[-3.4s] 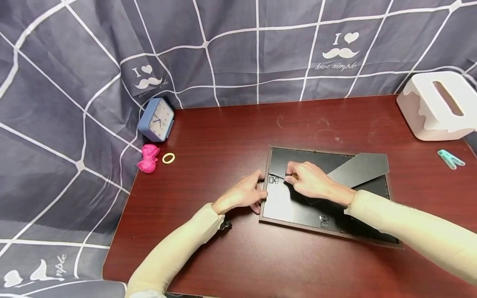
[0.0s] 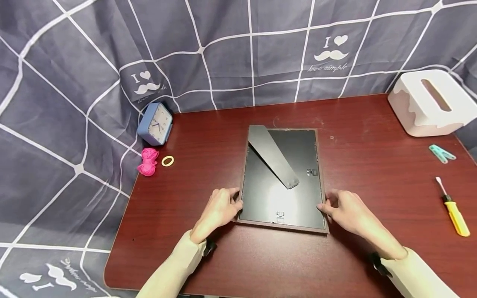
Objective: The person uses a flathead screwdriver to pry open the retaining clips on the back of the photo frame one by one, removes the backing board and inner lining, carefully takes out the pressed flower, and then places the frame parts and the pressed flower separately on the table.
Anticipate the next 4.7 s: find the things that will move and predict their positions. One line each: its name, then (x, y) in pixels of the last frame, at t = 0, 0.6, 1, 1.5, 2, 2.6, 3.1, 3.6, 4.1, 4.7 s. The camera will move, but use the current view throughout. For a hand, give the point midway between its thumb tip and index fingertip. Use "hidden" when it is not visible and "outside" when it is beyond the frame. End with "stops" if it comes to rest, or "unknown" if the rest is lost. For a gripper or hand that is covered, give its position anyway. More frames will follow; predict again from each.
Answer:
black backing board with stand: (283, 177) (279, 170) (279, 170) (280, 169) (280, 168) (281, 168) (282, 169) (294, 175) (299, 174) (304, 173)
right hand: (322, 206) (296, 185) (294, 180) (294, 179) (296, 177) (292, 174) (292, 173) (305, 177) unknown

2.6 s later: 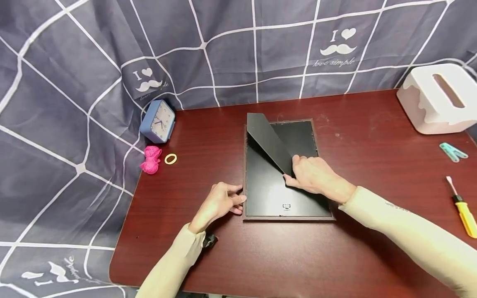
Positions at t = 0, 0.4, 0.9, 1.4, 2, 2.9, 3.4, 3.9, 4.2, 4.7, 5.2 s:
black backing board with stand: (285, 167) (286, 168) (298, 174) (303, 174) (308, 173) (376, 135) stops
left hand: (247, 193) (247, 192) (248, 193) (248, 194) (248, 194) (249, 188) (248, 169) stops
right hand: (296, 173) (296, 172) (309, 176) unknown

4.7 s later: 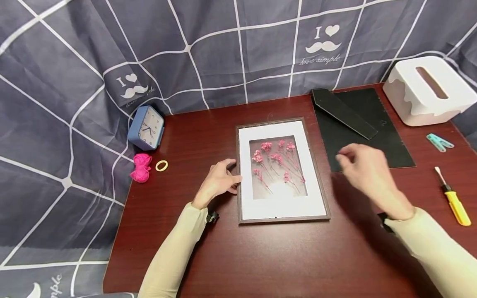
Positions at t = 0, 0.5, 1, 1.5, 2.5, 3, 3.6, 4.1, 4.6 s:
large branched pink flower sprig: (289, 161) (289, 161) (288, 158) (294, 157) (395, 186) (417, 193) (417, 188) stops
right hand: (344, 154) (301, 163) (298, 164) (303, 163) (401, 193) (425, 199) (425, 186) (333, 161) (282, 164)

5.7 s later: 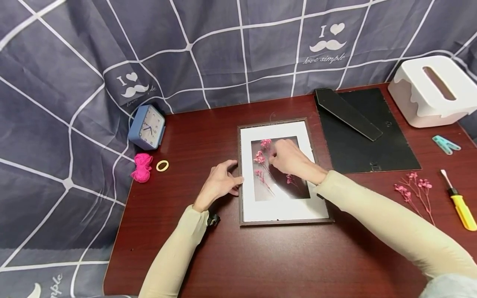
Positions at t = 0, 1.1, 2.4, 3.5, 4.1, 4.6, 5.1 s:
long-stemmed pink flower sprig: (269, 154) (355, 174) (391, 191) stops
right hand: (279, 160) (356, 186) (392, 204) (281, 173) (274, 173) (276, 176) (280, 172)

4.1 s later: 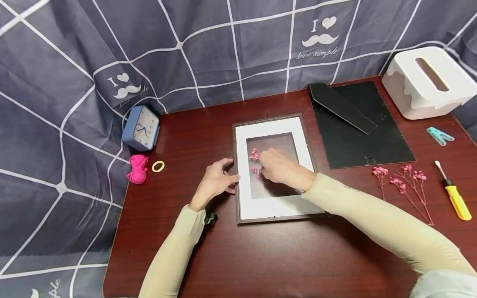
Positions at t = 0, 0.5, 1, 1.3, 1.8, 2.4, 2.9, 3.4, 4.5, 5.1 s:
pale pink flower sprig: (260, 163) (259, 163) (261, 160) (277, 157) (310, 164) (361, 181) (369, 188) stops
right hand: (269, 171) (271, 173) (275, 169) (285, 170) (316, 178) (366, 196) (375, 201) (376, 201) (288, 187) (270, 188)

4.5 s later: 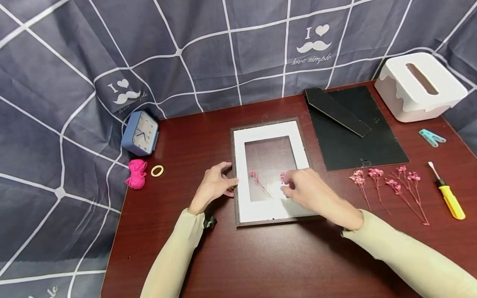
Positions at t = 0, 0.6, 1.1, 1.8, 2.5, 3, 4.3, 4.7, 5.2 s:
small slender pink flower sprig: (260, 184) (260, 184) (260, 184) (256, 184) (272, 171) (321, 178) (349, 186) (347, 183) (347, 183)
right hand: (286, 188) (269, 191) (270, 189) (267, 191) (282, 184) (330, 191) (353, 200) (340, 188) (298, 183)

